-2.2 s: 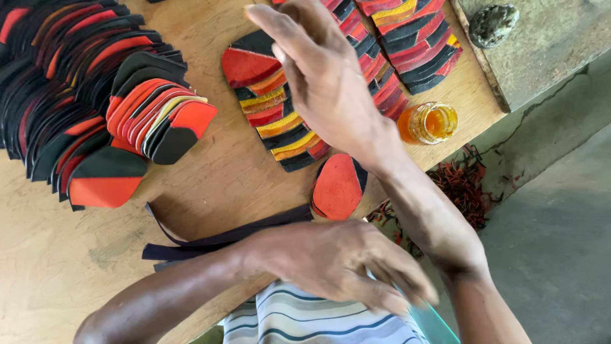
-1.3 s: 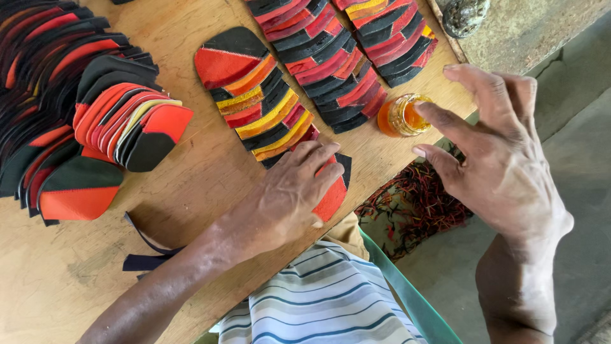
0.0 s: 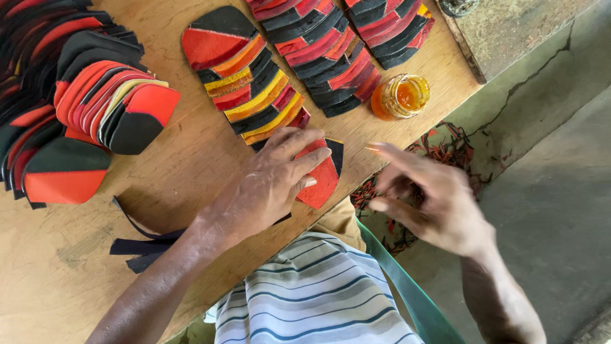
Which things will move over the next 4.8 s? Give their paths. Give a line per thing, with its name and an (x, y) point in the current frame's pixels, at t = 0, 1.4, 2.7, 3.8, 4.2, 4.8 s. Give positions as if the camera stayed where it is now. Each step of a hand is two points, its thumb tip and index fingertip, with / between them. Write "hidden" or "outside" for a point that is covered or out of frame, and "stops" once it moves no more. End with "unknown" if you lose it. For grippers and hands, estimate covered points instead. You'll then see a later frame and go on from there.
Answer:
red leather piece with black corner: (320, 174) (320, 174) (320, 174) (318, 171) (319, 180) (223, 20)
left hand: (309, 185)/(327, 153) (310, 185)/(324, 153) (311, 185)/(325, 152) (306, 179)/(316, 140) (312, 189)/(329, 168) (217, 31)/outside
right hand: (373, 209)/(377, 147) (337, 230)/(329, 190) (381, 179)/(343, 142) (362, 229)/(337, 212) (371, 171)/(349, 123) (327, 118)/(324, 59)

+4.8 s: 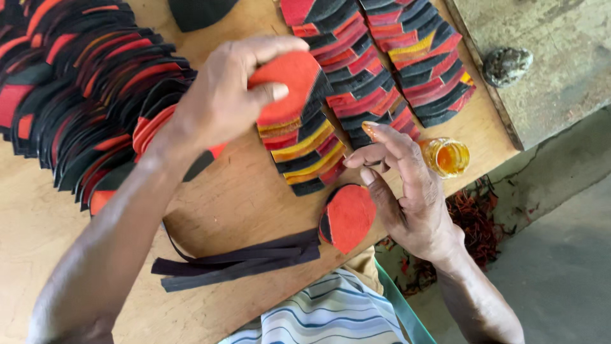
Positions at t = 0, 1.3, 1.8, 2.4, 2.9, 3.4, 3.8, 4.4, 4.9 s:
red leather piece with black corner: (289, 86) (277, 80) stops
left hand: (280, 91)/(301, 44) (397, 308)/(433, 322) outside (402, 277)/(429, 274) (342, 223)/(360, 201) (338, 230)/(354, 196) stops
right hand: (367, 174)/(373, 127) (474, 165)/(477, 139) (488, 161)/(503, 131) (450, 195)/(445, 154) (492, 197)/(516, 171) (383, 257)/(378, 189) (379, 253)/(374, 189) (367, 272)/(363, 219) (372, 266)/(359, 233)

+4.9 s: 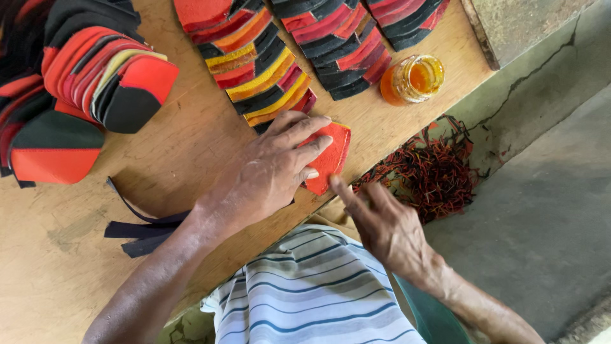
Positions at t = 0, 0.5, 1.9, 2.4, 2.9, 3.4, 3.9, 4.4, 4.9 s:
mostly red leather piece: (327, 159) (327, 159) (327, 159) (327, 159) (327, 159) (327, 159) (335, 150) (343, 157) outside
left hand: (313, 177)/(326, 139) (306, 170)/(325, 135) (304, 165)/(328, 140) (307, 164)/(328, 138) (306, 165)/(330, 138) (302, 159)/(324, 140) (311, 149)/(337, 113) (322, 163)/(343, 131) outside
right hand: (354, 214)/(337, 181) (390, 178)/(403, 149) (369, 192)/(367, 119) (370, 207)/(350, 163) (371, 190)/(359, 126) (361, 211)/(351, 143) (346, 228)/(340, 194) (385, 160)/(360, 85) (326, 104)/(329, 40)

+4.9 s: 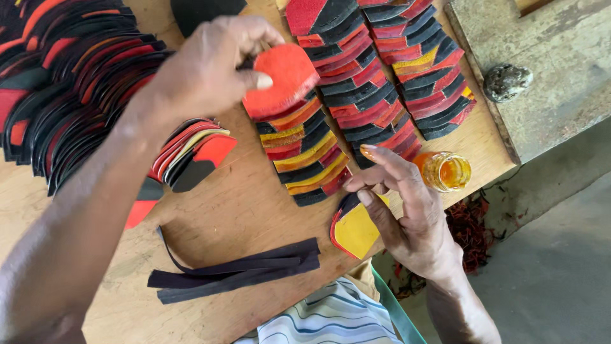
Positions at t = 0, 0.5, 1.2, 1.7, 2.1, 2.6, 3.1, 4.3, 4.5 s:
left hand: (271, 82)/(279, 43) (261, 53)/(264, 11) (438, 221)/(460, 253) (390, 193)/(411, 227) (370, 223)/(380, 209) (358, 237)/(375, 211) stops
right hand: (364, 196)/(375, 149) (360, 204)/(369, 155) (372, 266)/(361, 202) (466, 217)/(465, 179) (458, 211)/(459, 173) (465, 222)/(472, 193) (407, 267)/(411, 194) (367, 294)/(371, 240) (365, 294)/(364, 247)

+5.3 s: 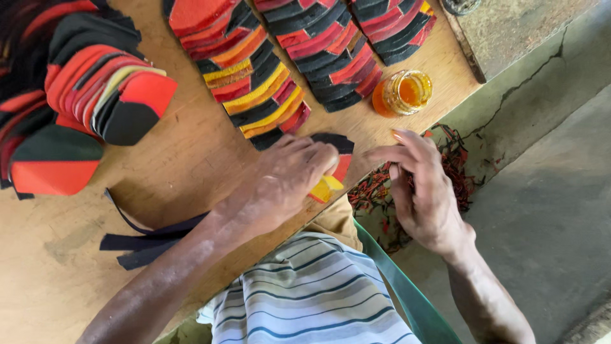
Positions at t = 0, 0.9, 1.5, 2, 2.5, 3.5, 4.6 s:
yellow and black leather piece: (325, 182) outside outside outside stops
left hand: (309, 180)/(327, 165) outside outside (261, 100)/(279, 71) (302, 171)/(321, 137) (314, 177)/(333, 143) (313, 173)/(329, 141)
right hand: (394, 172)/(399, 134) (312, 103)/(304, 34) (324, 109)/(327, 32) (416, 125)/(416, 73) (432, 127)/(432, 87) (358, 200)/(358, 134) (346, 221)/(335, 184)

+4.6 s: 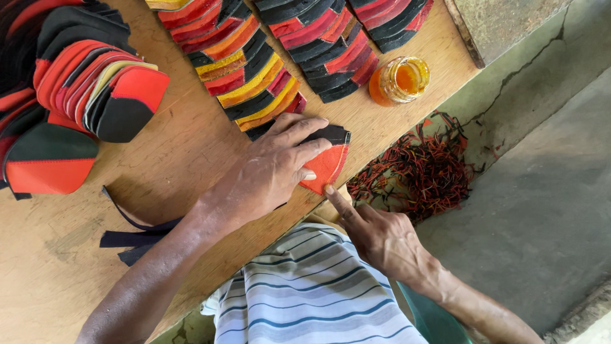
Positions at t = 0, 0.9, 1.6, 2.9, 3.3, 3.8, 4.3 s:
red leather piece with black end: (326, 160) (326, 160) (326, 160) (327, 174) (318, 149) outside outside
left hand: (312, 175)/(326, 143) (309, 175)/(327, 145) (309, 176)/(328, 137) (303, 182)/(339, 147) (301, 149)/(313, 101) outside outside
right hand: (346, 221)/(333, 185) (354, 184)/(352, 141) (347, 198)/(345, 156) (372, 163)/(345, 109) (374, 139)/(362, 75) (311, 95)/(302, 30) (319, 90)/(311, 34)

